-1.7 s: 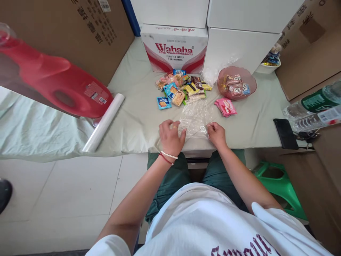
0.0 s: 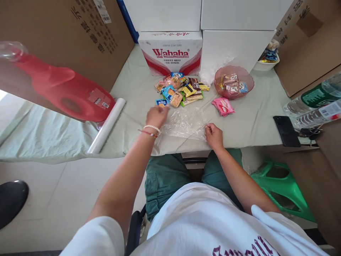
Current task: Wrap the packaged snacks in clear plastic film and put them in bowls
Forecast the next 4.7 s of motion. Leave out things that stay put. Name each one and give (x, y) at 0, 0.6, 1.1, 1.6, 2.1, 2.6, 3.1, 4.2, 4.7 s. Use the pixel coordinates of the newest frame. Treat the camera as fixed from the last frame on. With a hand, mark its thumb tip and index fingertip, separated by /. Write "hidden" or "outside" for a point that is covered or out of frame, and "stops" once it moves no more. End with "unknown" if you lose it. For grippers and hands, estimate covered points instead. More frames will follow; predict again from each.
clear plastic film sheet: (185, 124) (185, 125) (181, 134) (184, 136) (187, 130) (186, 132) (181, 133) (186, 130) (187, 130)
left hand: (166, 111)/(163, 114) (167, 116)/(165, 113) (162, 154)/(169, 154) (173, 141)/(171, 140) (169, 129)/(168, 122) (168, 129)/(166, 120) (168, 128)/(165, 120) (172, 133)/(170, 122) (171, 133)/(170, 123)
right hand: (206, 127)/(204, 129) (206, 127)/(204, 129) (205, 127)/(204, 129) (204, 127)/(204, 129) (209, 124)/(211, 127) (205, 116)/(209, 119) (190, 129)/(188, 129) (217, 155)/(215, 159) (208, 149)/(209, 154)

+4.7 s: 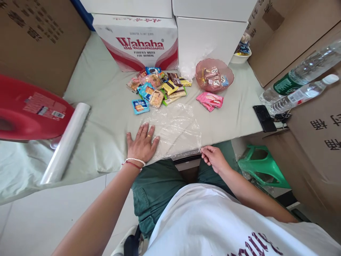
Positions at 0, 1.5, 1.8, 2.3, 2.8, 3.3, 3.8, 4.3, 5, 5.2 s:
pink snack packets: (210, 101) (210, 101) (210, 101) (210, 101) (210, 101) (208, 99) (206, 100) (209, 98) (208, 112) (208, 114)
right hand: (200, 148)/(202, 152) (186, 142)/(182, 132) (206, 116)/(203, 117) (182, 108)/(186, 106) (186, 102)/(188, 99) (210, 99)/(216, 91) (204, 101)/(210, 97) (208, 102)/(213, 97) (210, 115)/(211, 102) (209, 121)/(208, 106)

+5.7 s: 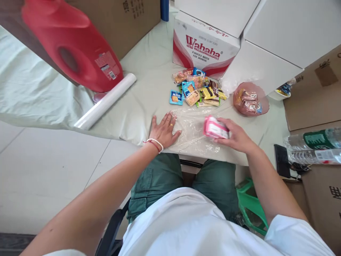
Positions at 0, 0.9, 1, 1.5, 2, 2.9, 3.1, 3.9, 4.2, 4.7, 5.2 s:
clear plastic film sheet: (194, 134) (194, 134) (194, 134) (191, 134) (191, 128) (193, 128) (194, 127) (190, 128) (192, 127) stops
pink snack packets: (216, 129) (190, 128) (190, 129) (193, 128) stops
left hand: (180, 130)/(177, 116) (175, 127)/(175, 116) (175, 126)/(175, 116) (160, 140)/(174, 132) (168, 123)/(166, 128) (187, 133)/(193, 127) (187, 134)/(193, 127) (165, 116)/(165, 117) (176, 122)/(176, 121) (198, 143)/(197, 127) (198, 143)/(197, 128)
right hand: (215, 140)/(216, 119) (193, 137)/(190, 120) (193, 138)/(191, 121) (207, 152)/(202, 149) (212, 133)/(210, 134) (194, 116)/(195, 114) (194, 115)/(193, 115) (194, 134)/(183, 130) (193, 136)/(183, 131) (217, 129)/(216, 126) (206, 122)/(206, 120)

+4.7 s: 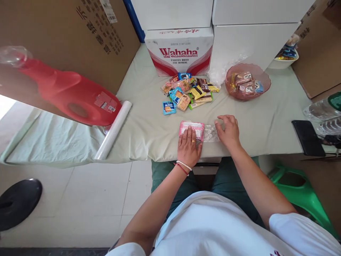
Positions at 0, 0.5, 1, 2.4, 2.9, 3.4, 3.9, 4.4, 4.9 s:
clear plastic film sheet: (196, 131) (193, 131) (190, 129) (252, 66) (232, 78) (234, 78) stops
pink snack packets: (192, 130) (191, 130) (190, 129) (252, 66) (232, 77) (235, 78) stops
clear plastic film sheet: hidden hidden hidden hidden hidden (217, 70) (226, 110) (202, 133) (169, 138)
clear plastic film sheet: hidden hidden hidden hidden hidden (218, 65) (230, 108) (226, 129) (236, 103)
left hand: (201, 144)/(195, 130) (201, 144)/(195, 130) (182, 152)/(188, 148) (161, 143)/(163, 139) (163, 145)/(165, 140) (162, 145)/(165, 141) (193, 142)/(196, 145) (206, 138)/(201, 142) (174, 137)/(174, 142)
right hand: (216, 125)/(215, 122) (201, 122)/(200, 120) (178, 131)/(184, 127) (251, 58)/(255, 57) (232, 66)/(233, 68) (222, 63)/(219, 65) (236, 113)/(236, 113) (229, 137)/(229, 124) (239, 98)/(241, 99)

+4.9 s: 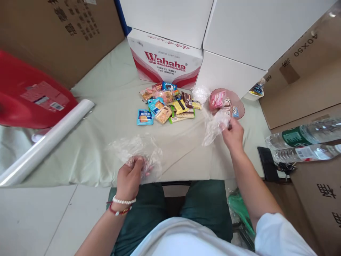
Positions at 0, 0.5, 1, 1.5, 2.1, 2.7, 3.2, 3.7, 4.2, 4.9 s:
clear plastic film sheet: (137, 156) (149, 158) (164, 162) (180, 176) (239, 148) (194, 145) (186, 147) (183, 151) stops
clear plastic film sheet: (216, 126) (208, 85) (215, 84) stops
left hand: (145, 155)/(144, 162) (147, 164)/(150, 164) (164, 178)/(158, 172) (169, 181)/(168, 177) (165, 167)/(159, 167) (176, 147)/(176, 147) (150, 144)/(156, 139) (153, 157)/(165, 151) (159, 161)/(162, 151) (160, 139)/(163, 132)
right hand: (219, 122)/(221, 123) (205, 87)/(212, 86) (176, 164)/(178, 163) (199, 164)/(201, 162) (241, 136)/(238, 134) (173, 170)/(167, 168) (186, 179)/(175, 171) (186, 177)/(183, 168) (217, 181)/(213, 179) (156, 178)/(151, 169)

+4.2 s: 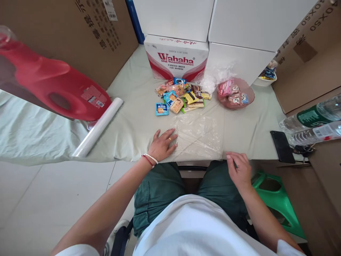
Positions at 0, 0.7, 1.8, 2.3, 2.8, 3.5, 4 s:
green-edged cracker packet: (193, 106) (193, 106) (191, 106) (198, 107) (197, 108) (196, 141) (217, 133)
green-edged cracker packet: hidden hidden hidden (192, 109) (193, 110) (191, 145) (194, 172)
left hand: (175, 143)/(177, 136) (175, 126)/(177, 120) (175, 132)/(175, 122) (175, 133)/(174, 122) (175, 132)/(174, 122) (176, 132)/(174, 121) (178, 135)/(174, 121)
right hand: (227, 157)/(223, 157) (174, 156)/(169, 151) (197, 110)/(194, 110) (198, 112)/(198, 104) (200, 112)/(200, 107) (199, 150)/(197, 142) (218, 146)/(217, 137)

